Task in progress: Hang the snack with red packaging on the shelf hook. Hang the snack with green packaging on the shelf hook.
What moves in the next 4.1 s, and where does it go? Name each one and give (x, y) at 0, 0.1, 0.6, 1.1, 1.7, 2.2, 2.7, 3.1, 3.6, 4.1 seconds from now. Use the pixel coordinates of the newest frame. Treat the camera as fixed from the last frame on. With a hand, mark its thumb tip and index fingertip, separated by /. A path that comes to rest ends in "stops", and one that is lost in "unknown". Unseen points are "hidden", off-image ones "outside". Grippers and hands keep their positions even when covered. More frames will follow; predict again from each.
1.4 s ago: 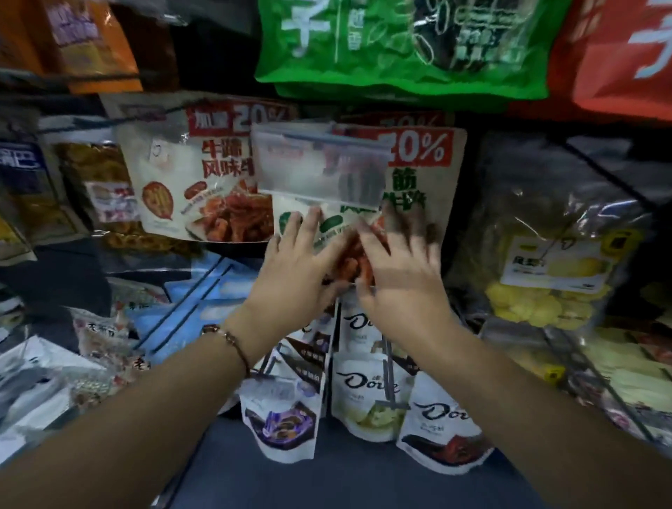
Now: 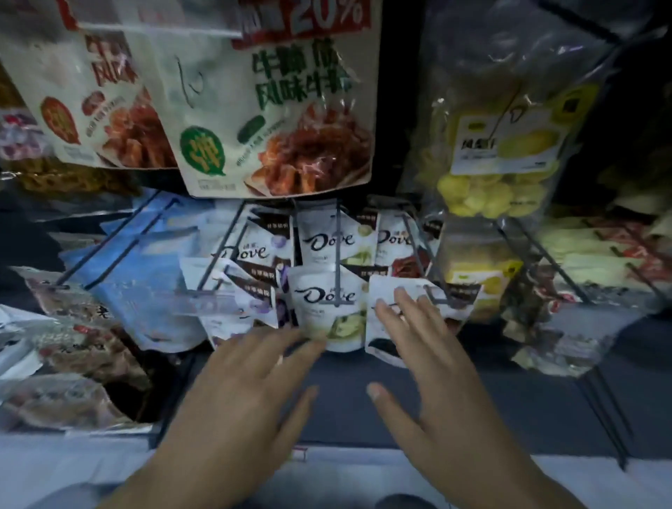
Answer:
white and red Dove pouch: (418, 318) (418, 318) (418, 310) (405, 260) (410, 262) stops
white and green Dove pouch: (330, 307) (330, 307) (330, 307) (330, 307) (346, 299) (336, 279) (338, 260) stops
white and purple Dove pouch: (233, 304) (233, 304) (233, 304) (233, 304) (233, 304) (233, 304) (233, 304) (233, 304) (236, 316) (248, 280)
left hand: (309, 385)/(315, 334) (345, 421)/(353, 364) (396, 372)/(408, 314) (394, 306)/(403, 262) (365, 380)/(380, 324) (329, 343)/(337, 294) (336, 305)/(347, 261) (315, 387)/(331, 341) (212, 391)/(219, 329) (249, 324)/(251, 283)
right hand: (359, 377)/(371, 297) (375, 402)/(379, 327) (422, 359)/(423, 303) (417, 300)/(421, 255) (397, 348)/(399, 291) (357, 327)/(359, 273) (367, 299)/(359, 251) (346, 337)/(352, 281) (222, 388)/(212, 326) (249, 306)/(252, 282)

